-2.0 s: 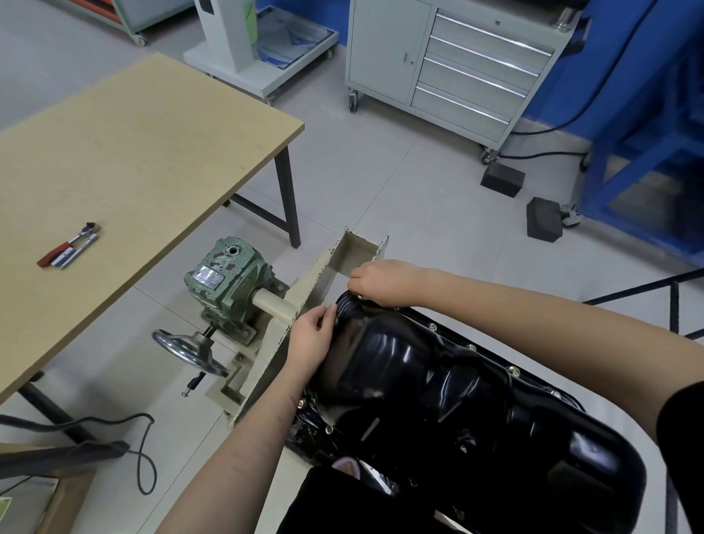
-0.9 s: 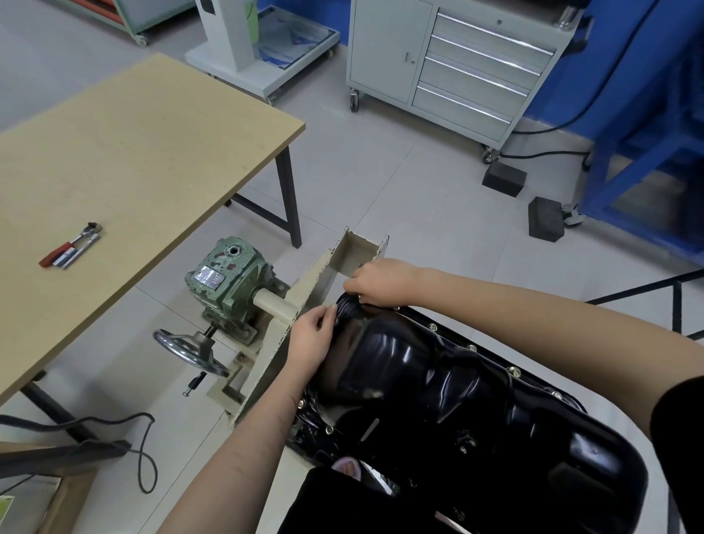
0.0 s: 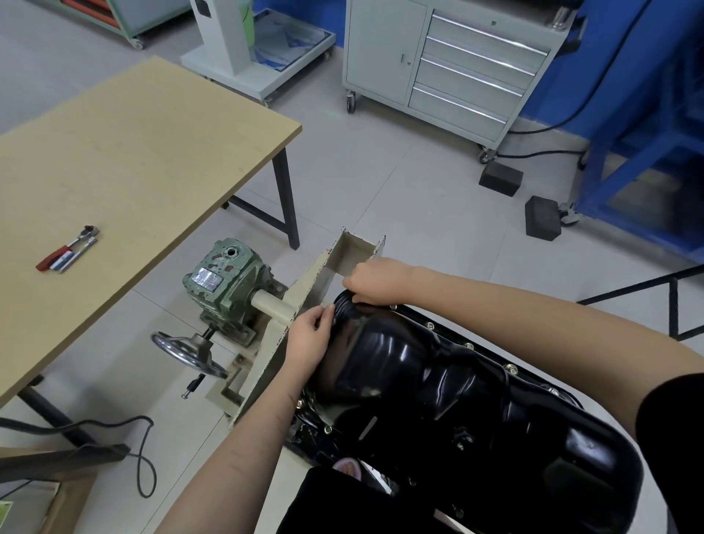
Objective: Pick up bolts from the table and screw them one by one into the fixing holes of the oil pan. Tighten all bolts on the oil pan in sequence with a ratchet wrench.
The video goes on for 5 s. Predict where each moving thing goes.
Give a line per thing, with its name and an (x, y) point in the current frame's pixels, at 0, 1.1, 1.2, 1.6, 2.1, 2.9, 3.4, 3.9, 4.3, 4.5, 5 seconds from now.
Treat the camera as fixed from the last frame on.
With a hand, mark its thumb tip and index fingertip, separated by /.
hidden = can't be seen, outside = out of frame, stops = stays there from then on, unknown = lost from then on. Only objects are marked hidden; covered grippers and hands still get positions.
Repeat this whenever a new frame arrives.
red-handled ratchet wrench: (65, 249) (65, 249) (65, 249) (65, 249) (65, 249) (65, 249) (79, 241) (60, 250) (72, 229) (89, 245) (189, 281)
chrome extension bar with socket: (75, 254) (75, 254) (75, 254) (75, 254) (75, 254) (75, 254) (87, 248) (57, 235) (76, 224) (92, 242) (207, 288)
left hand: (331, 303)/(324, 329) (326, 295)/(327, 310) (314, 281)/(318, 291) (329, 293)/(339, 302) (317, 354)/(329, 371) (45, 277)/(31, 262) (79, 259)/(73, 250) (76, 239)/(66, 242) (77, 204)/(86, 220) (99, 219)/(102, 240) (201, 298)/(202, 291)
right hand: (350, 291)/(355, 280) (434, 274)/(438, 302) (426, 286)/(431, 311) (430, 347)/(428, 344) (396, 471)/(387, 468) (78, 263)/(67, 265) (102, 285)/(95, 287) (95, 259)/(87, 266) (70, 202)/(86, 219) (90, 218)/(101, 233) (200, 273)/(197, 293)

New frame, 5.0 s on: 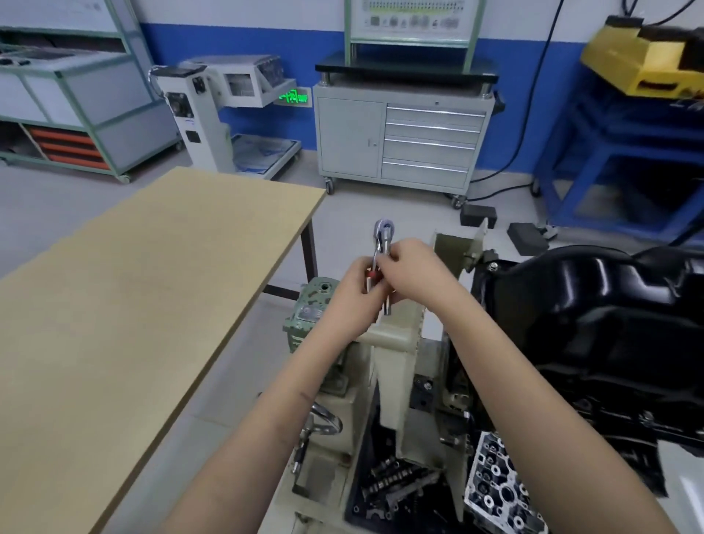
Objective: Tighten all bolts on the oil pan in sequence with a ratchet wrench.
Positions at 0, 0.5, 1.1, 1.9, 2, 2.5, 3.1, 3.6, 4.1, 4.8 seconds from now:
red-handled ratchet wrench: (376, 262) (414, 247) (426, 250) (526, 265) (527, 277) (554, 285) (628, 301) outside outside (593, 176)
chrome extension bar with socket: (387, 270) (461, 235) (457, 242) (423, 246) (430, 250) (466, 257) (526, 276) (643, 228) (665, 203) (533, 223)
left hand: (391, 275)/(391, 268) (437, 270)/(408, 216) (442, 275)/(423, 228) (433, 257)/(449, 267) (436, 254)/(447, 274) (455, 268)/(461, 283) (524, 277)/(515, 320) (575, 227)/(591, 245) (562, 243)/(579, 239) (502, 244)/(515, 235)
right hand: (380, 256)/(379, 276) (456, 208)/(452, 215) (445, 228)/(445, 243) (555, 196)/(519, 218) (532, 199)/(509, 231) (535, 210)/(525, 246) (587, 229)/(580, 274) outside outside (551, 190)/(575, 180)

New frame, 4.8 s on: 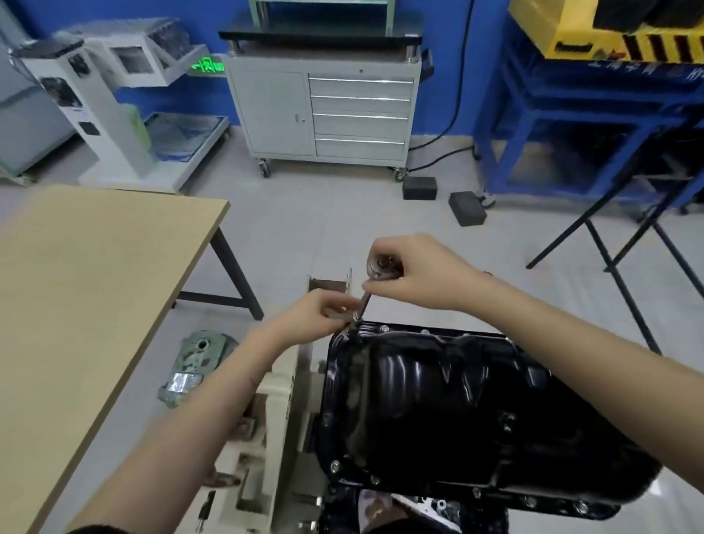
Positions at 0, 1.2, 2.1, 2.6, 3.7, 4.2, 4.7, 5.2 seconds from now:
red-handled ratchet wrench: (401, 268) (427, 273) (355, 246) (351, 286) (362, 245) (357, 244) (373, 246) (364, 279)
chrome extension bar with socket: (364, 303) (367, 305) (347, 315) (342, 308) (342, 309) (343, 310) (348, 306) (351, 300)
left hand: (346, 316)/(364, 299) (338, 329)/(343, 327) (355, 317)/(349, 319) (350, 306)/(329, 325) (351, 303)/(333, 327) (359, 299)/(349, 322) (359, 304)/(346, 323) (361, 305)/(347, 320)
right hand: (362, 284)/(378, 279) (380, 283)/(389, 278) (337, 301)/(329, 292) (339, 304)/(344, 288) (341, 281)/(333, 282) (342, 281)/(329, 281) (348, 286)/(340, 278) (344, 294)/(345, 275)

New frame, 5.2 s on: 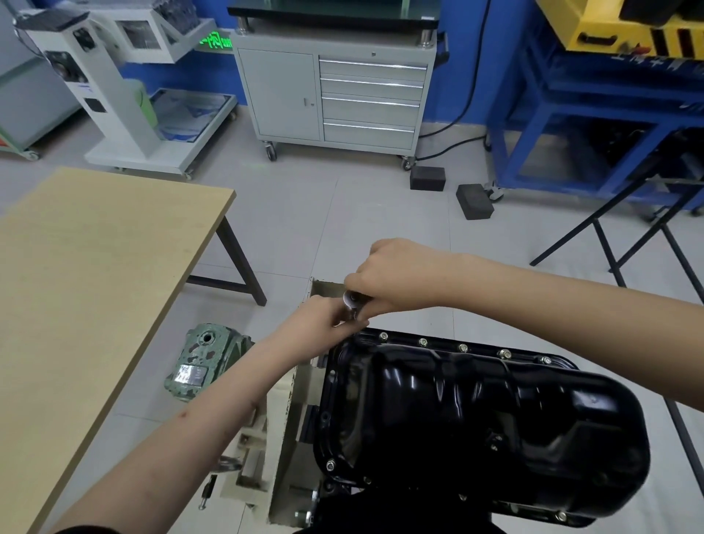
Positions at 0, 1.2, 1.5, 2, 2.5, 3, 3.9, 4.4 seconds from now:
red-handled ratchet wrench: (365, 295) (369, 264) (386, 267) (360, 259) (363, 262) (380, 271) (383, 271) (364, 297)
right hand: (346, 310)/(347, 289) (352, 299)/(342, 291) (354, 300)/(345, 289) (351, 294)/(341, 294) (351, 301)/(338, 297) (351, 304)/(344, 291) (350, 302)/(348, 292) (344, 313)/(352, 293)

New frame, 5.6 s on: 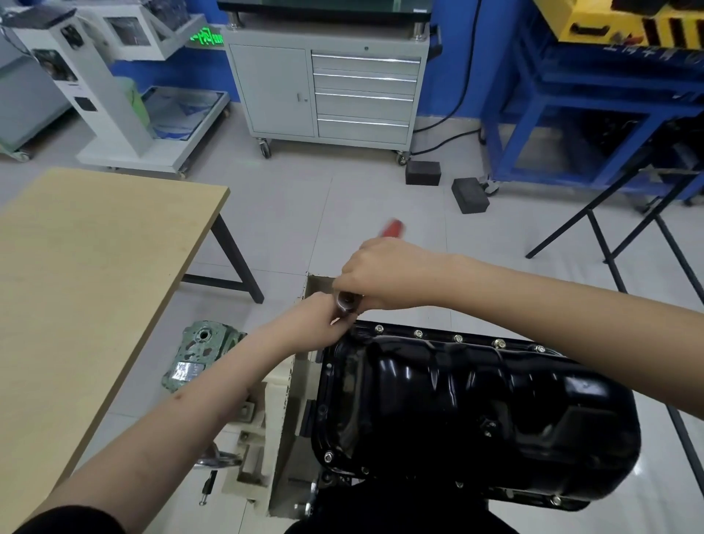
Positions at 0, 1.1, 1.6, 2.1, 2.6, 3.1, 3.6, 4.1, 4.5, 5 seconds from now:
red-handled ratchet wrench: (372, 263) (385, 272) (362, 298) (367, 303) (383, 351) (381, 332) (352, 354) (389, 314) (434, 294) (439, 305)
chrome extension bar with socket: hidden hidden hidden hidden hidden hidden hidden (356, 305) (380, 295) (388, 303)
left hand: (355, 310)/(342, 320) (353, 311)/(339, 326) (343, 312)/(337, 321) (344, 313)/(337, 326) (340, 316)/(334, 324) (343, 309)/(335, 321) (324, 322)/(329, 332) (354, 294)/(354, 311) (392, 283)/(384, 301) (399, 295)/(385, 308)
right hand: (343, 298)/(337, 287) (342, 304)/(346, 282) (333, 308)/(359, 299) (338, 310)/(368, 312) (334, 304)/(349, 326) (340, 286)/(348, 312) (326, 298)/(334, 316) (341, 268)/(353, 288) (378, 251)/(394, 272) (385, 266)/(398, 285)

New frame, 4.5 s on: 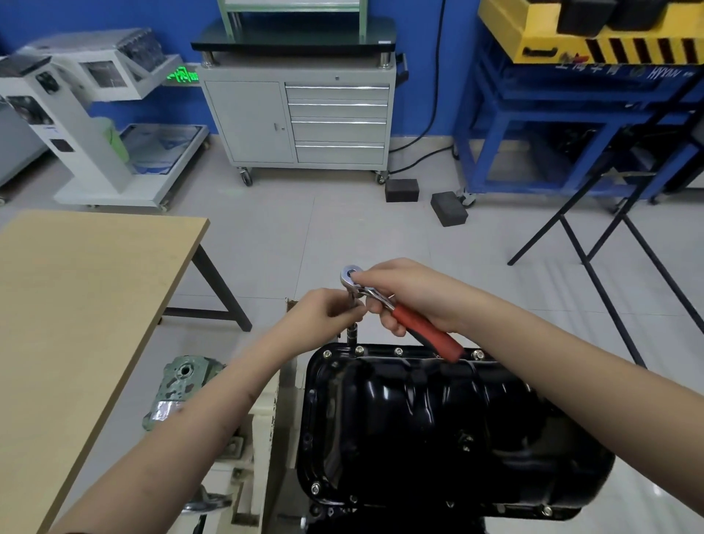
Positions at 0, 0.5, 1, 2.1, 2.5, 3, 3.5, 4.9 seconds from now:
red-handled ratchet wrench: (400, 314) (407, 323) (406, 329) (378, 310) (397, 289) (415, 335) (410, 333) (369, 277)
left hand: (365, 304)/(358, 323) (374, 315)/(361, 329) (371, 318)/(360, 335) (367, 324)/(352, 340) (372, 326)/(357, 340) (362, 331)/(357, 346) (360, 332)/(354, 341) (369, 327)/(360, 338)
right hand: (344, 275)/(360, 295) (353, 289)/(367, 308) (352, 302)/(365, 316) (359, 316)/(367, 296) (362, 313)/(360, 302) (354, 331)/(372, 309) (354, 330)/(366, 309) (363, 312)/(354, 313)

